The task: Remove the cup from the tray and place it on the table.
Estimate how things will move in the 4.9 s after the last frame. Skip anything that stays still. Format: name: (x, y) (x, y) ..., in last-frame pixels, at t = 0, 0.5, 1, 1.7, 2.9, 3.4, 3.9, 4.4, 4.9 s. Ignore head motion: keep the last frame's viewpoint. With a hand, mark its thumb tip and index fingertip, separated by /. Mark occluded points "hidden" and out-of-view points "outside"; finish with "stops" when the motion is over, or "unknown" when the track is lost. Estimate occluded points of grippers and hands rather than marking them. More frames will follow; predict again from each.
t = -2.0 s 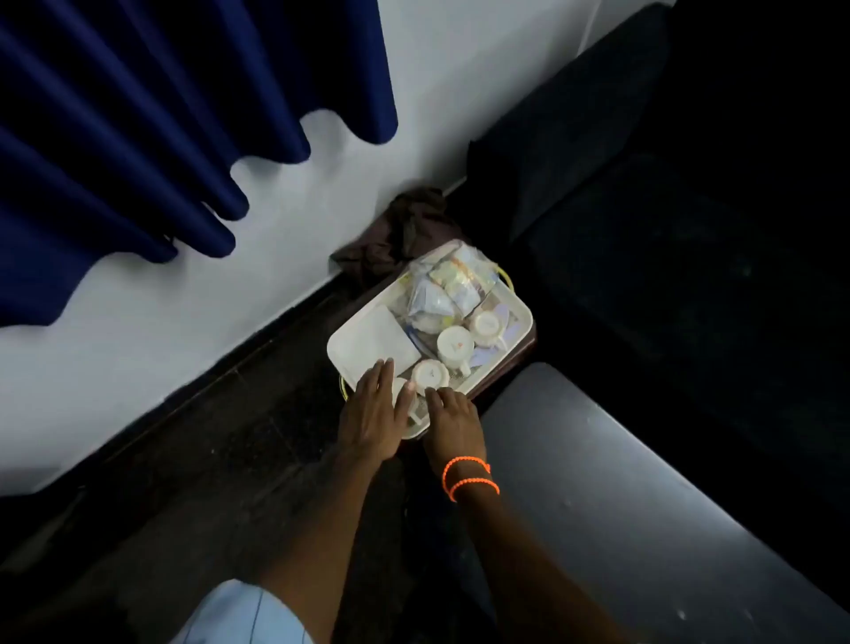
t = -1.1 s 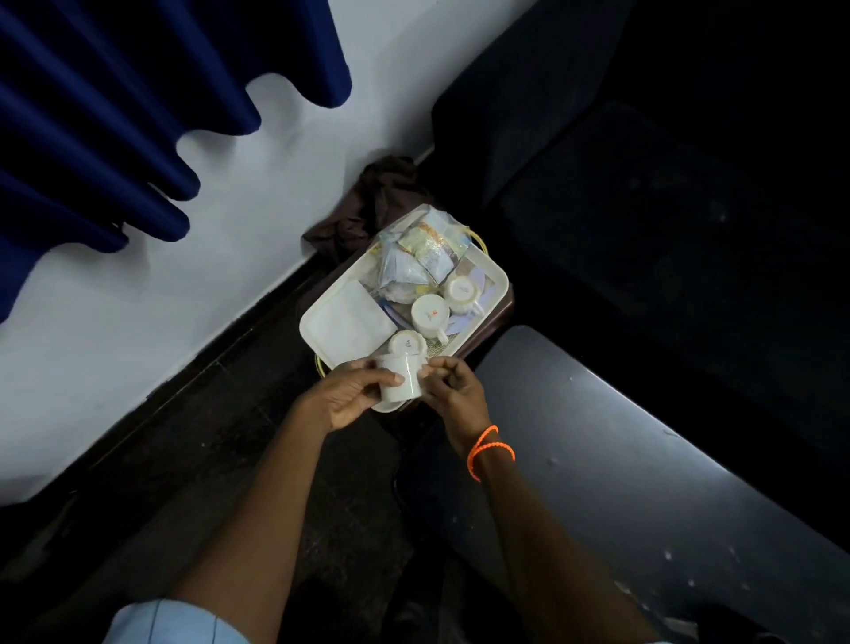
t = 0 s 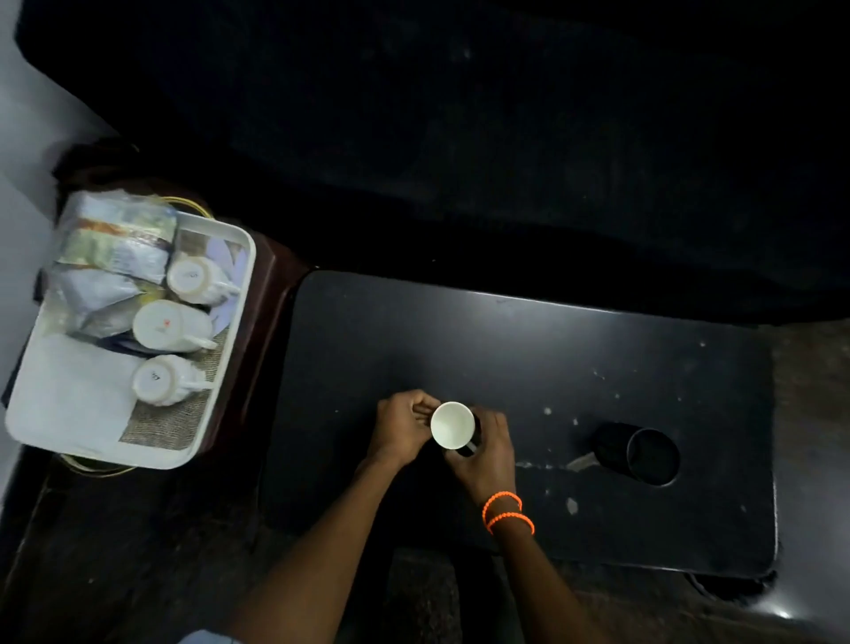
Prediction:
ribbed white teacup: (165, 380) (165, 380) (177, 375) (205, 391) (418, 441) stops
smooth white mug: (170, 327) (170, 327) (170, 327) (170, 327) (170, 327) (170, 327) (171, 324) (170, 334) (351, 378)
left hand: (429, 431)/(435, 413) (401, 411)/(400, 379) (149, 348)/(139, 369) (198, 418)/(193, 380) (401, 467)/(416, 417) (252, 382)/(246, 363) (121, 333)/(155, 335) (154, 353)/(151, 344) (343, 410)/(332, 361)
right hand: (446, 455)/(461, 418) (452, 463)/(478, 413) (229, 419)/(230, 379) (214, 407)/(238, 379) (410, 467)/(429, 454) (345, 462)/(346, 465) (191, 361)/(205, 318) (211, 327)/(205, 345) (369, 408)/(364, 375)

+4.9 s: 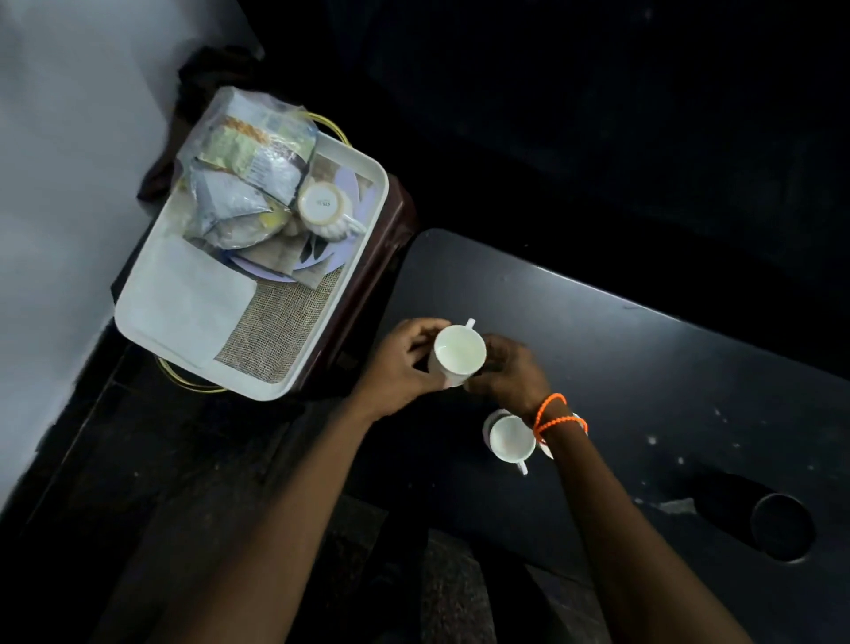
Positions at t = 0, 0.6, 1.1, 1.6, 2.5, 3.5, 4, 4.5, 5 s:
smooth white mug: (547, 444) (547, 444) (547, 444) (547, 444) (547, 444) (547, 444) (570, 435) (580, 441) (614, 498)
smooth white mug: (458, 353) (484, 384) stops
ribbed white teacup: (325, 210) (325, 210) (325, 210) (328, 209) (421, 250) (543, 348) stops
left hand: (445, 385)/(443, 330) (489, 405)/(464, 377) (385, 321)/(379, 304) (293, 210)/(310, 211) (415, 283)/(404, 233) (536, 378)/(549, 321) (561, 431)/(549, 405) (560, 451)/(555, 407) (584, 502)/(593, 454)
right hand: (467, 389)/(467, 353) (503, 395)/(489, 361) (475, 317)/(473, 296) (347, 249)/(350, 220) (422, 287)/(443, 246) (558, 376)/(562, 345) (593, 430)/(587, 410) (599, 454)/(588, 420) (623, 503)/(621, 478)

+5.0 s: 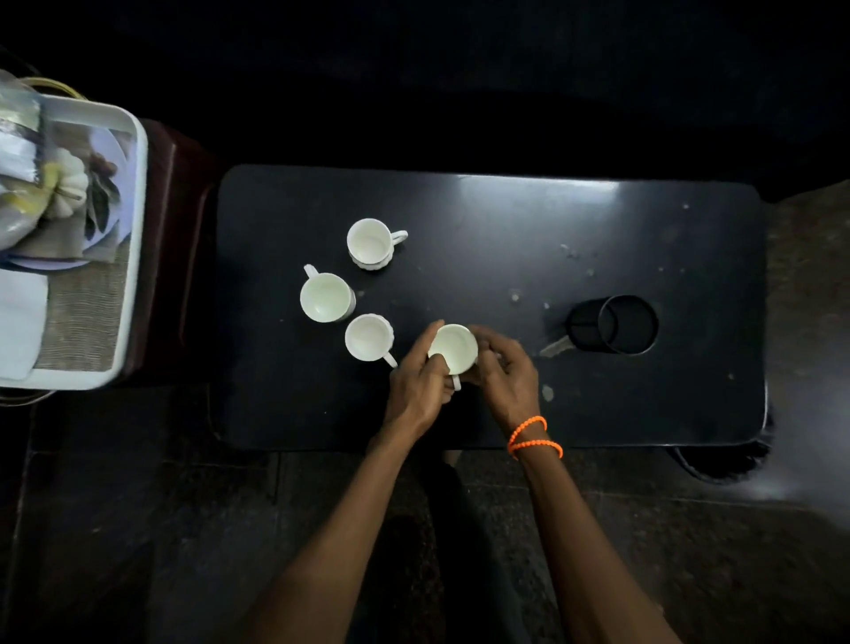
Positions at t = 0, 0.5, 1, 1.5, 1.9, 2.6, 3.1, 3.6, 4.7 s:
smooth white mug: (453, 349) (462, 397) stops
ribbed white teacup: (369, 337) (369, 337) (369, 337) (361, 352) (346, 404) (350, 401) stops
ribbed white teacup: (371, 243) (371, 243) (371, 243) (371, 243) (371, 243) (371, 243) (371, 243) (400, 255) (445, 286)
left hand: (439, 366)/(444, 323) (449, 417)/(455, 366) (343, 366)/(346, 359) (332, 346)/(350, 341) (309, 411)/(329, 385) (313, 404)/(331, 382) (332, 249)/(347, 254) (373, 188)/(389, 236) (314, 249)/(323, 259)
right hand: (482, 356)/(468, 332) (491, 414)/(478, 380) (431, 357)/(421, 328) (380, 365)/(370, 343) (365, 417)/(360, 395) (366, 416)/(361, 391) (402, 302)/(401, 286) (423, 237)/(402, 248) (411, 261)/(397, 275)

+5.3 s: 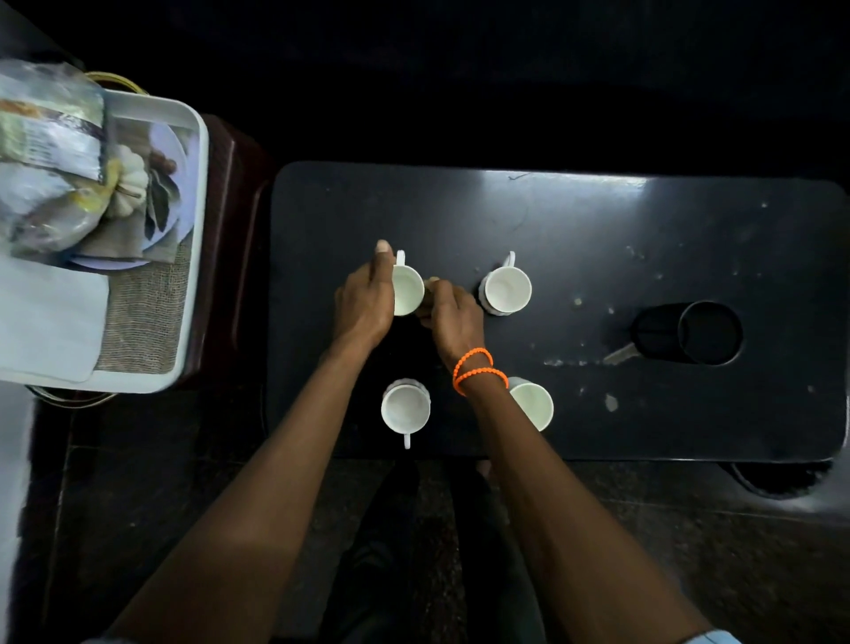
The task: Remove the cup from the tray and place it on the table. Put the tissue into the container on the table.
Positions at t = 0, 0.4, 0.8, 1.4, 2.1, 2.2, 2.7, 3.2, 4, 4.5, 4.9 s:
white paper tissues: (50, 319) (50, 319) (50, 319) (50, 319) (50, 319) (50, 319) (18, 315) (61, 274) (459, 228) (615, 264) (748, 369)
left hand: (380, 237)/(400, 263) (396, 301)/(383, 303) (437, 420)/(402, 372) (432, 393)/(388, 365) (23, 305)/(0, 294) outside (66, 351)/(41, 339) (16, 292)/(34, 287) (439, 210)/(445, 208) (605, 257)/(605, 245) (709, 338)/(701, 329)
right hand: (433, 281)/(420, 301) (483, 305)/(486, 300) (480, 407)/(524, 380) (479, 388)/(531, 363) (86, 313)/(94, 266) (55, 320)/(67, 276) (61, 325)/(65, 300) (80, 290)/(93, 262) (530, 197)/(501, 227) (653, 279)/(648, 266) (789, 395)/(801, 350)

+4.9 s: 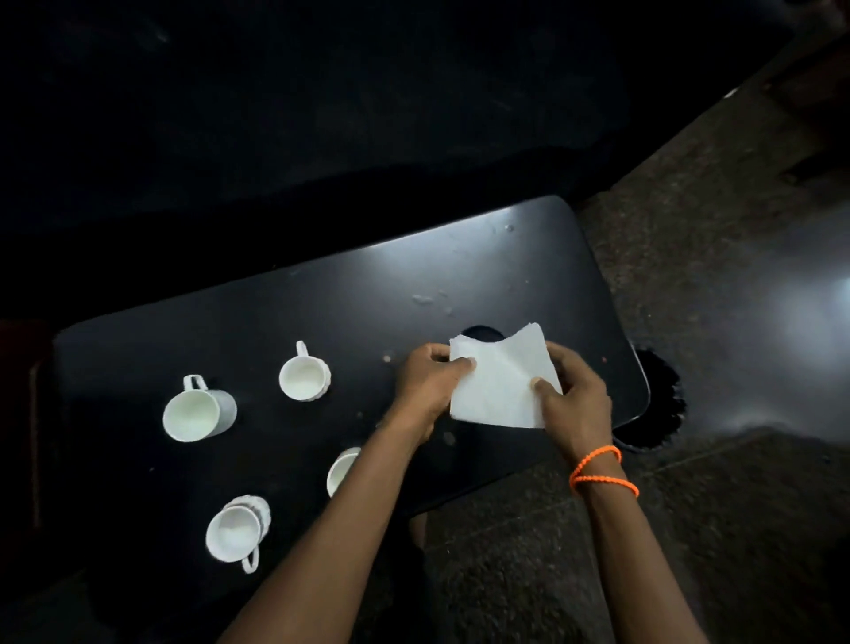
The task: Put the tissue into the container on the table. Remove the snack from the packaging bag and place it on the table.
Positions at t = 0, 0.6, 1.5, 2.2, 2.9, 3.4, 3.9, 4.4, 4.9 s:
white paper tissues: (502, 380) (490, 359) (492, 354) (460, 403) (433, 403) stops
black cylindrical container: (481, 335) (481, 335) (468, 353) (440, 392) (430, 398) stops
left hand: (469, 363)/(463, 357) (469, 354)/(443, 341) (440, 320)/(456, 335) (406, 360)/(430, 372) (355, 350)/(388, 362) (27, 408)/(111, 401) outside outside outside
right hand: (541, 389)/(535, 349) (507, 349)/(512, 312) (553, 342)/(515, 351) (515, 386)/(474, 390) (474, 353)/(464, 358) (91, 404)/(101, 417) outside outside outside

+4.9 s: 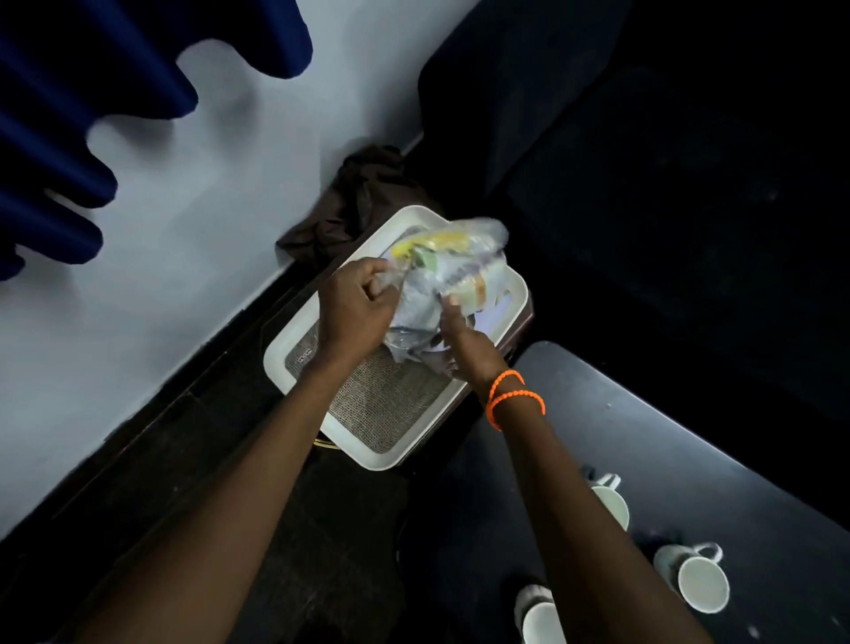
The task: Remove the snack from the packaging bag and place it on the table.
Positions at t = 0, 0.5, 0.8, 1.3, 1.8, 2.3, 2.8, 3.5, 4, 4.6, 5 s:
clear zip bag with blue seal: (441, 283) (458, 318) (473, 334) (502, 469) (524, 467) (542, 491) (555, 500) (505, 476) (549, 478) (532, 498) (491, 472)
yellow snack packet: (432, 244) (498, 305) (501, 330) (549, 464) (541, 467) (540, 500) (515, 458) (628, 408) (620, 463) stops
green snack packet: hidden hidden hidden hidden hidden (566, 514) (548, 511) (526, 507) (535, 498) (509, 460) (664, 427)
left hand: (392, 288)/(392, 274) (372, 305)/(377, 309) (446, 317)/(450, 323) (495, 442)/(506, 446) (538, 485)/(531, 451) (498, 446)/(506, 439) (491, 458)/(502, 449) (456, 433)/(460, 429) (493, 449)/(499, 437) (487, 464)/(491, 435) (451, 444)/(455, 421)
right hand: (452, 289)/(423, 334) (471, 307)/(501, 318) (488, 342)/(501, 330) (521, 468)/(545, 447) (555, 484)/(548, 480) (647, 522)/(659, 505) (507, 464)/(525, 449) (637, 403)/(647, 397) (652, 435)/(650, 428) (507, 473)/(503, 472) (713, 461)/(710, 449)

